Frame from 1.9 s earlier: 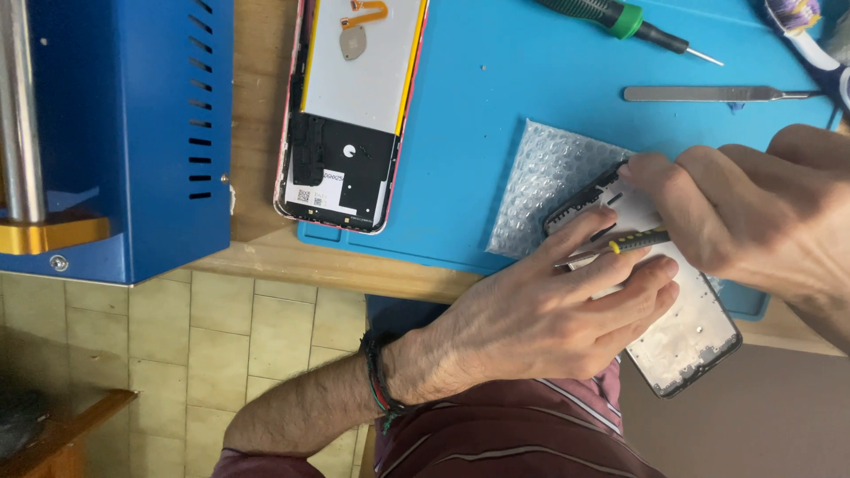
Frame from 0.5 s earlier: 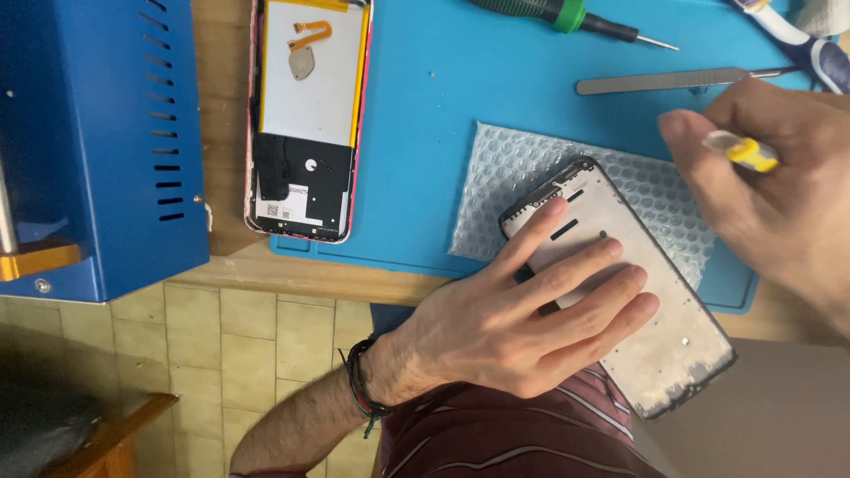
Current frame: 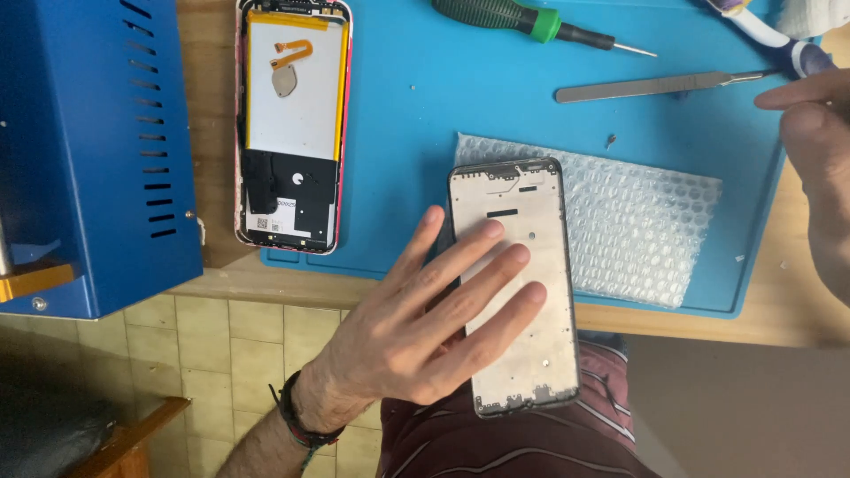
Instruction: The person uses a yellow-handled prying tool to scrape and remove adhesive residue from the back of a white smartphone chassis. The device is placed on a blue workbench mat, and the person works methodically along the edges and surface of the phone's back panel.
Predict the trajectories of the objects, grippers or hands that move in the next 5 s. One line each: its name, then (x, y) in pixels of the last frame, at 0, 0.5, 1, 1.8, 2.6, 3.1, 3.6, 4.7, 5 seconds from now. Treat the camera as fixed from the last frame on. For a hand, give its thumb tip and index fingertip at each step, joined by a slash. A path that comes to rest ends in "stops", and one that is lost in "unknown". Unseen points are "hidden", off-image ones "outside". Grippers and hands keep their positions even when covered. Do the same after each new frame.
white smartphone chassis with black rim: (514, 285) (519, 324) (546, 305) (541, 302) (537, 292) stops
yellow and black prying tool: (749, 215) (765, 266) (780, 311) (725, 334) (732, 340) (729, 332) (711, 317) (735, 331) (733, 327)
left hand: (524, 301)/(539, 289) (537, 292)/(549, 277) (570, 304)/(584, 279) (576, 297)/(578, 277) (561, 293)/(574, 273) (559, 293)/(570, 274) (560, 292)/(577, 278) (560, 291)/(573, 274) (556, 295)/(571, 274)
right hand: (800, 110)/(760, 118) outside/(769, 244) (709, 295)/(708, 280) (655, 293)/(659, 250) (701, 287)/(650, 258) (679, 273)/(640, 260) (649, 278)/(633, 247) (690, 273)/(652, 244) (684, 271)/(652, 247)

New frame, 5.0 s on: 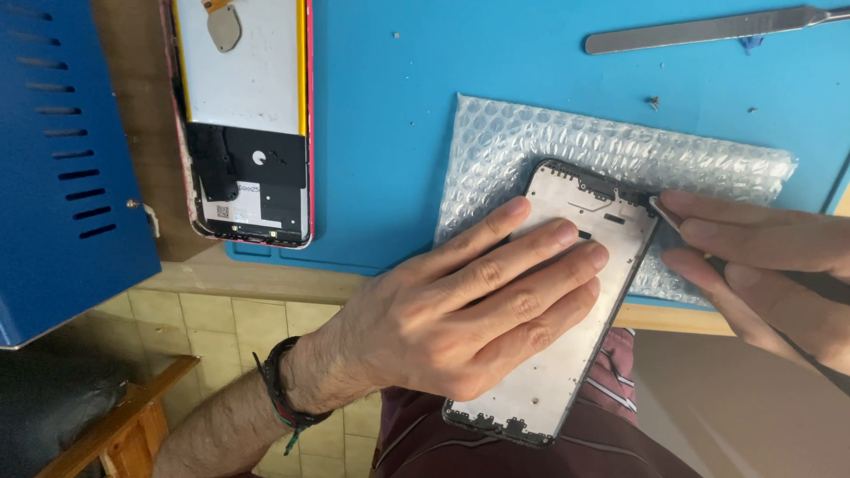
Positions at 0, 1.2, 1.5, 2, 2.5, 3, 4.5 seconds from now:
yellow and black prying tool: (777, 328) (777, 316) (791, 308) (789, 313) (783, 302) (790, 310) (793, 302)
left hand: (575, 303)/(594, 280) (567, 307)/(593, 282) (564, 306)/(592, 281) (563, 306)/(590, 281) (565, 301)/(594, 281) (562, 303)/(589, 279) (559, 310)/(593, 279)
right hand: (722, 260)/(685, 229) (695, 281)/(670, 213) (700, 258)/(684, 191) (689, 267)/(682, 203) (681, 257)/(668, 201) (681, 257)/(673, 197) (680, 249)/(680, 213)

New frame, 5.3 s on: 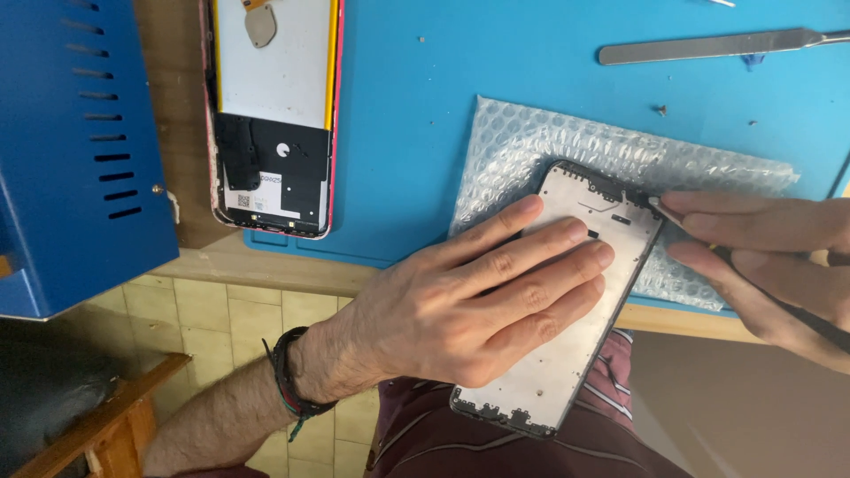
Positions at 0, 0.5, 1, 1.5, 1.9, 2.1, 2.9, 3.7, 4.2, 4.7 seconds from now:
yellow and black prying tool: (790, 307) (778, 308) (763, 301) (751, 291) (787, 294) (768, 286) (778, 299) (784, 299) (759, 307) (753, 309)
right hand: (681, 258)/(692, 232) (677, 256)/(683, 228) (663, 252)/(685, 227) (649, 242)/(695, 239) (671, 239)/(673, 229) (661, 238)/(667, 210) (665, 234)/(668, 211) (670, 238)/(662, 220) (654, 238)/(675, 218) (627, 248)/(673, 245)

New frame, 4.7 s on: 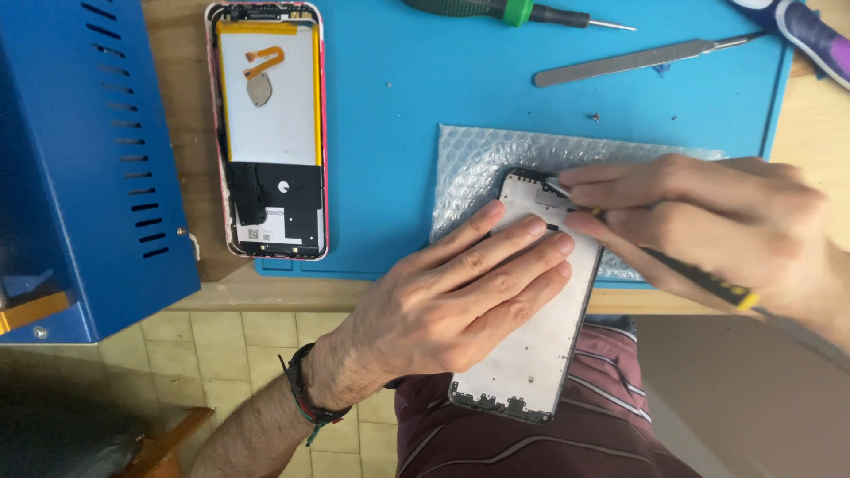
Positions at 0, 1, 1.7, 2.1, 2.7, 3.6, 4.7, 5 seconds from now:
white smartphone chassis with black rim: (530, 295) (545, 280) (541, 284) (542, 290) (529, 288) stops
yellow and black prying tool: (691, 272) (727, 310) (723, 304) (730, 303) (691, 259) hidden (704, 282) (701, 279)
left hand: (540, 289)/(570, 264) (565, 267)/(576, 251) (562, 271)/(573, 257) (552, 275)/(574, 259) (535, 288)/(562, 262) (522, 288)/(554, 264) (530, 280)/(557, 261) (529, 280)/(556, 262)
right hand: (582, 236)/(617, 227) (662, 264)/(647, 238) (663, 279)/(642, 248) (665, 233)/(621, 237) (596, 249)/(579, 213) unknown

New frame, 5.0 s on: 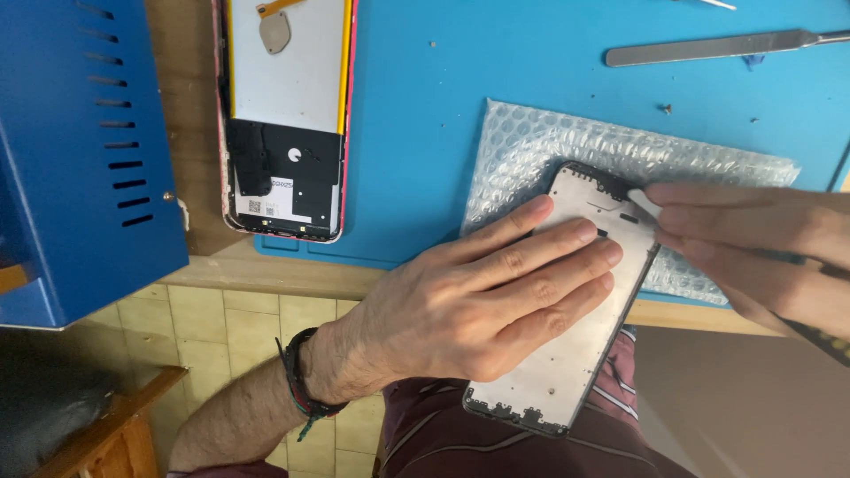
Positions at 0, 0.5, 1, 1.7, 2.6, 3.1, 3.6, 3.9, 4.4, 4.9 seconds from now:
yellow and black prying tool: (773, 309) (802, 258) (803, 221) (802, 210) (807, 158) (769, 335) (768, 335) (771, 340) (769, 341) (743, 335)
right hand: (695, 271)/(675, 250) (689, 229)/(661, 198) (680, 203)/(645, 187) (683, 200)/(655, 186) (763, 164)/(736, 158) (710, 267)/(673, 237) (709, 267)/(673, 239) (705, 269)/(678, 234) (683, 279)/(688, 261) (681, 282)/(675, 253)

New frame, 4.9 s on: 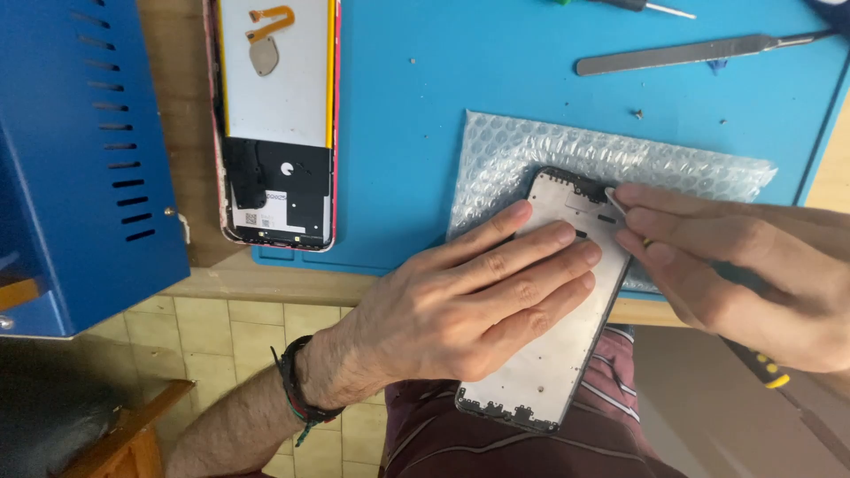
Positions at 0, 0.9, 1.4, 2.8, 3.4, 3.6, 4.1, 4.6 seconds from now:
white smartphone chassis with black rim: (551, 300) (553, 329) (548, 323) (545, 306) stops
yellow and black prying tool: (724, 329) (756, 316) (708, 326) (696, 319) (674, 308) (711, 315) (709, 311) (748, 250)
left hand: (558, 299)/(595, 277) (555, 314)/(601, 296) (559, 310)/(595, 288) (552, 293)/(587, 276) (551, 292)/(581, 278) stops
right hand: (665, 280)/(656, 252) (691, 322)/(676, 285) (643, 266)/(675, 281) (635, 254)/(623, 231) (610, 249)/(590, 226) (643, 262)/(609, 228) (644, 262)/(596, 218) (625, 208)/(629, 209)

